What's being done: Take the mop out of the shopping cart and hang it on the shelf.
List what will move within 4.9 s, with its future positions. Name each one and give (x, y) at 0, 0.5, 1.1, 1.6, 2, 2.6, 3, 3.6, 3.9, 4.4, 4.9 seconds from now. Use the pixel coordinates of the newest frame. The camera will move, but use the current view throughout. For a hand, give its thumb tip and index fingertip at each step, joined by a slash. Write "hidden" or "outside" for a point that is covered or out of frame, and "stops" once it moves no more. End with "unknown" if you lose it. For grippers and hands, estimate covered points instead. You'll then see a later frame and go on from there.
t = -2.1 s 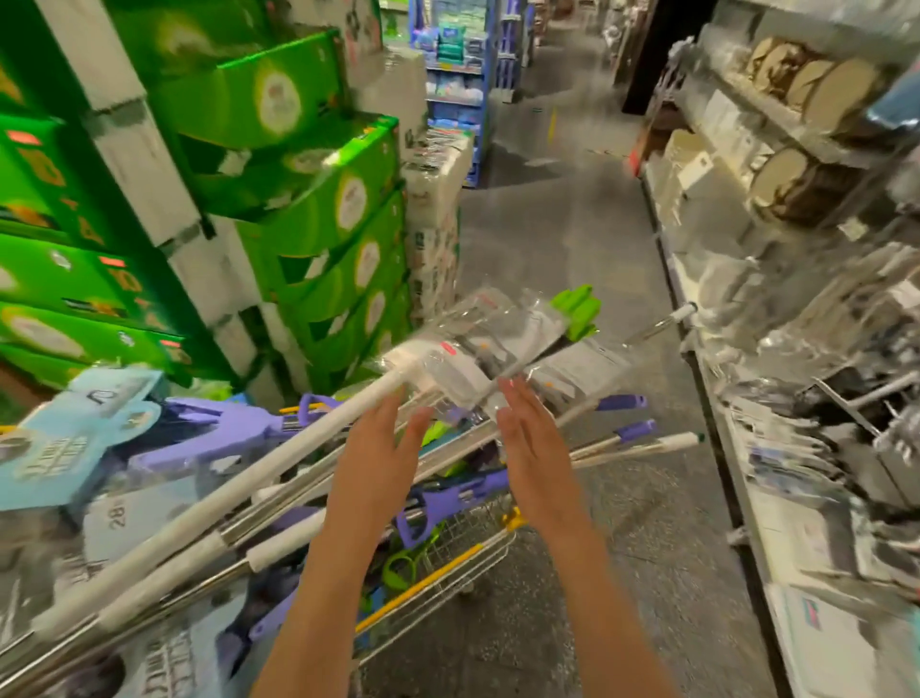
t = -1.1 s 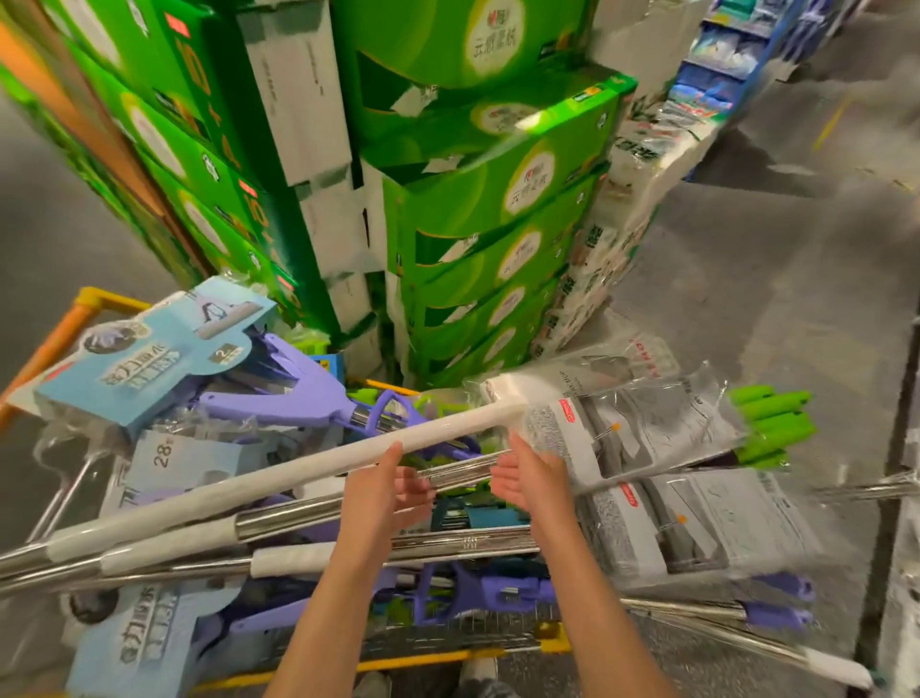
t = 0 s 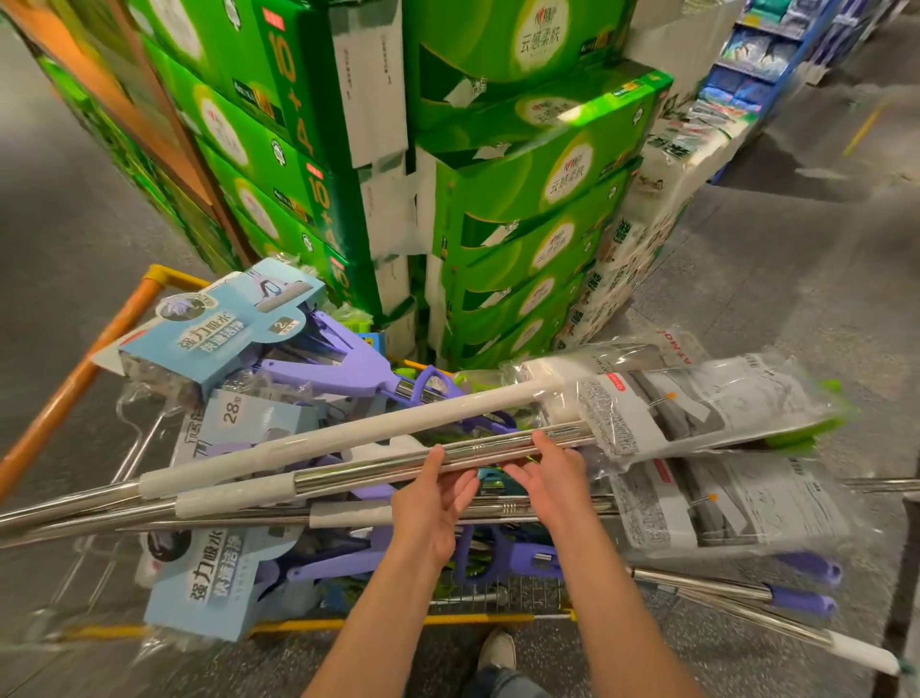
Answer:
steel-pole flat mop with wrapped grey head: (285, 486) (258, 508) (186, 502) (207, 551) outside hidden hidden hidden hidden hidden hidden
left hand: (444, 451)/(457, 460) (431, 450)/(441, 452) (413, 462)/(428, 457) (511, 559)/(517, 547) outside outside outside unknown
right hand: (530, 434)/(531, 435) (540, 425)/(541, 427) (565, 454)/(555, 450) (705, 615)/(689, 591) outside outside outside unknown

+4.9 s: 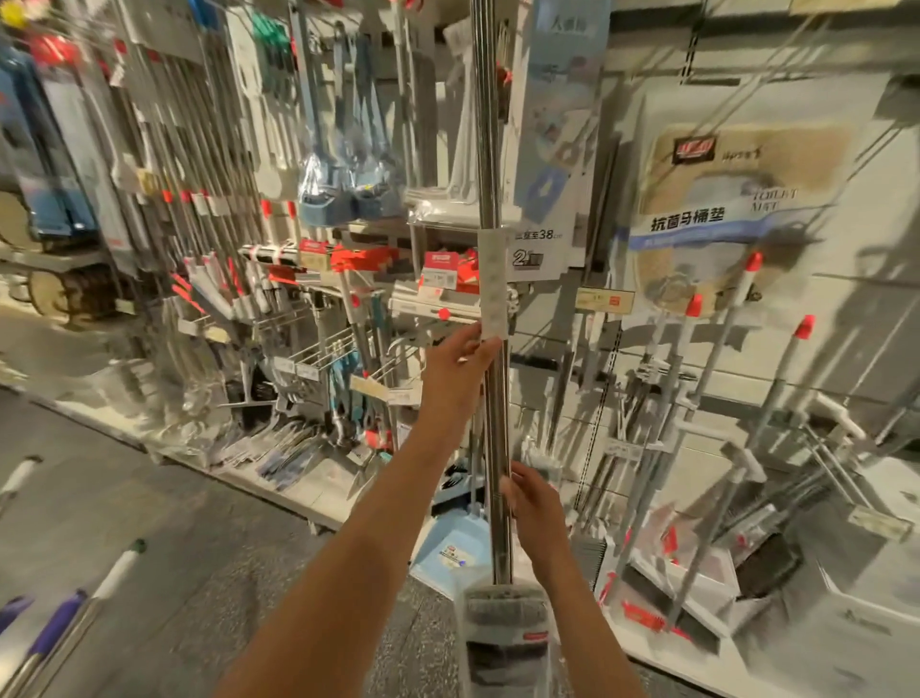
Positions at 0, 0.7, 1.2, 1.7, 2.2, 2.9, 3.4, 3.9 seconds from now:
steel-pole flat mop with wrapped grey head: (494, 325) (539, 339) (541, 341) (555, 350) (558, 366) (561, 379) stops
left hand: (496, 337)/(501, 327) (545, 335)/(550, 323) (532, 334)/(538, 326) (539, 338)/(547, 333) (549, 353)/(557, 354) (553, 364)/(560, 361) unknown
right hand: (503, 483)/(500, 469) (564, 358)/(559, 345) (544, 288)/(534, 285) (554, 319)/(547, 318) (561, 336)/(553, 337) (560, 352)/(560, 354) unknown

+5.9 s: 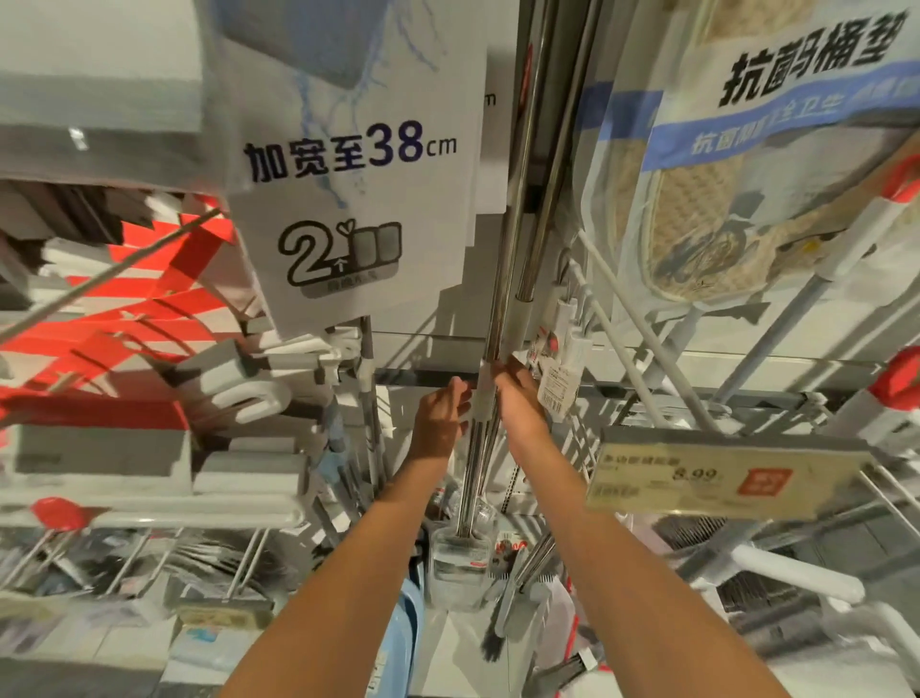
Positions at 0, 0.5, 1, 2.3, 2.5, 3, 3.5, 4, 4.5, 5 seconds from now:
steel-pole flat mop with wrapped grey head: (484, 396) (485, 428) (485, 428) hidden hidden hidden hidden hidden hidden hidden
left hand: (458, 374)/(477, 387) (411, 469)/(437, 459) outside unknown

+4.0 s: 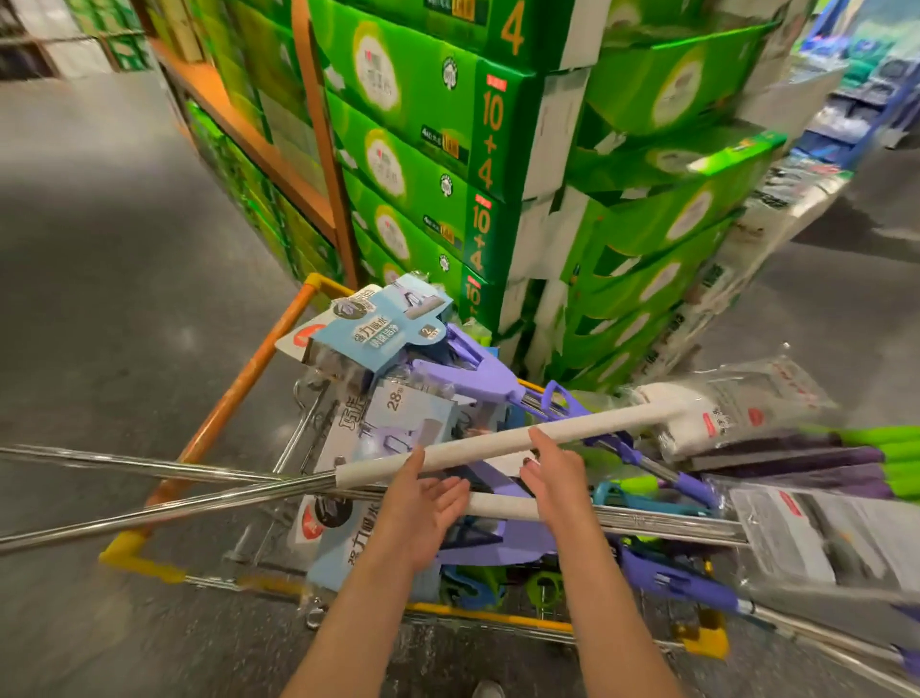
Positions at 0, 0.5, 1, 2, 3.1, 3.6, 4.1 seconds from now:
steel-pole flat mop with long white sleeve: (482, 448) (482, 442) (494, 417) (489, 465) outside hidden hidden
left hand: (428, 448)/(447, 480) (446, 445)/(457, 445) (452, 420)/(466, 419) (389, 453)/(421, 452) unknown
right hand: (528, 432)/(528, 446) (524, 432)/(523, 432) (544, 407)/(541, 406) (575, 490)/(572, 480) unknown

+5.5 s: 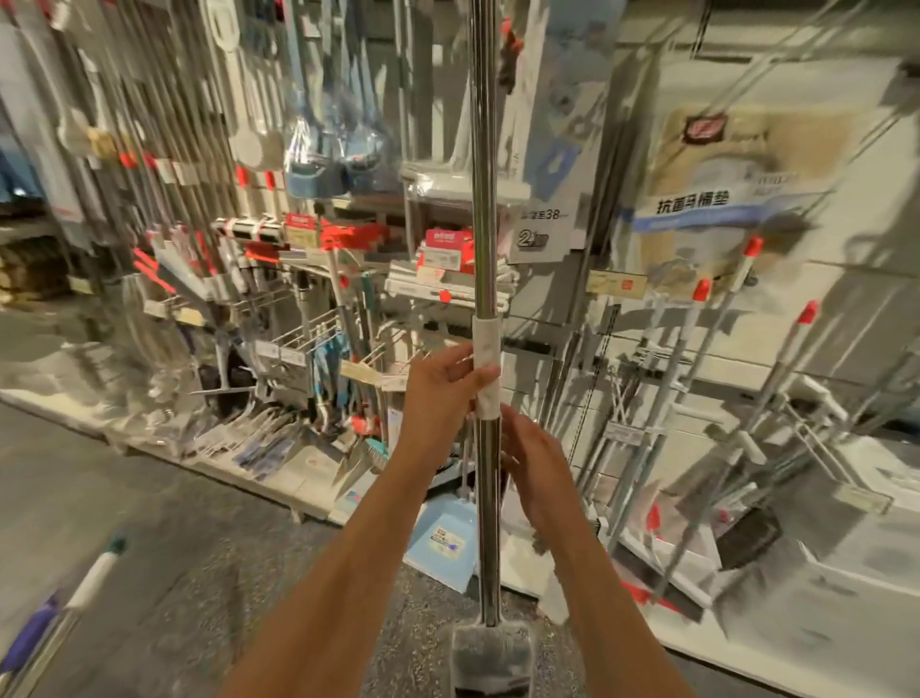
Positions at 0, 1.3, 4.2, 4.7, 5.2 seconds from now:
steel-pole flat mop with long white sleeve: (487, 389) (572, 332) (568, 346) stops
left hand: (494, 371)/(495, 348) (576, 305)/(573, 297) unknown
right hand: (511, 416)/(487, 412) (568, 338)/(571, 329) (568, 345)/(571, 349) (567, 344)/(570, 349) (565, 328)/(563, 332)

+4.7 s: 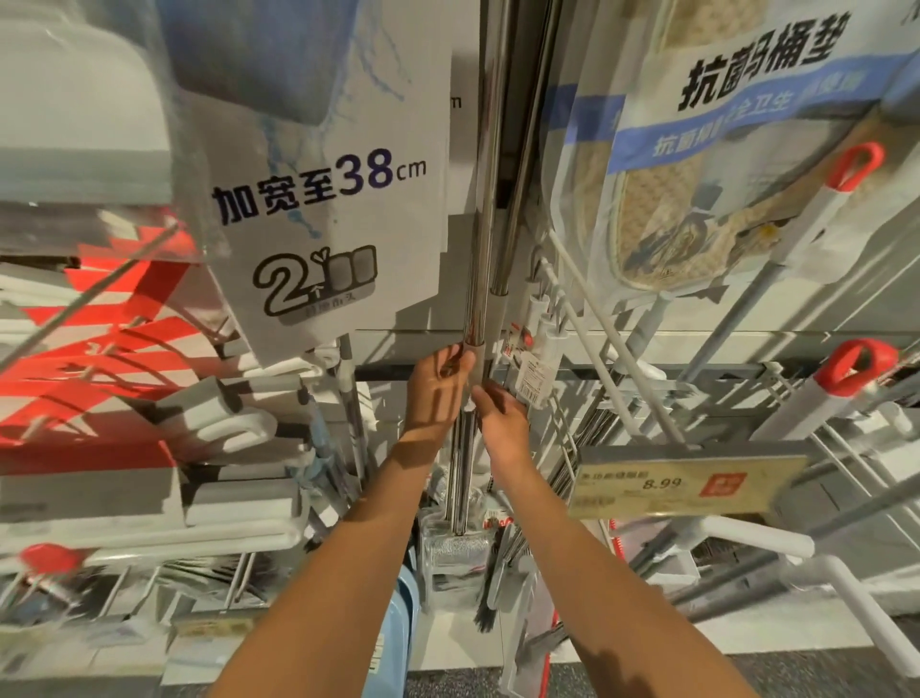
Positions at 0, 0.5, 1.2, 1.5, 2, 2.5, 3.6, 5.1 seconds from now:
left hand: (471, 357)/(477, 364) (429, 422)/(445, 449) outside/(171, 656) unknown
right hand: (474, 387)/(478, 382) (473, 419)/(466, 405) outside/(327, 609) unknown

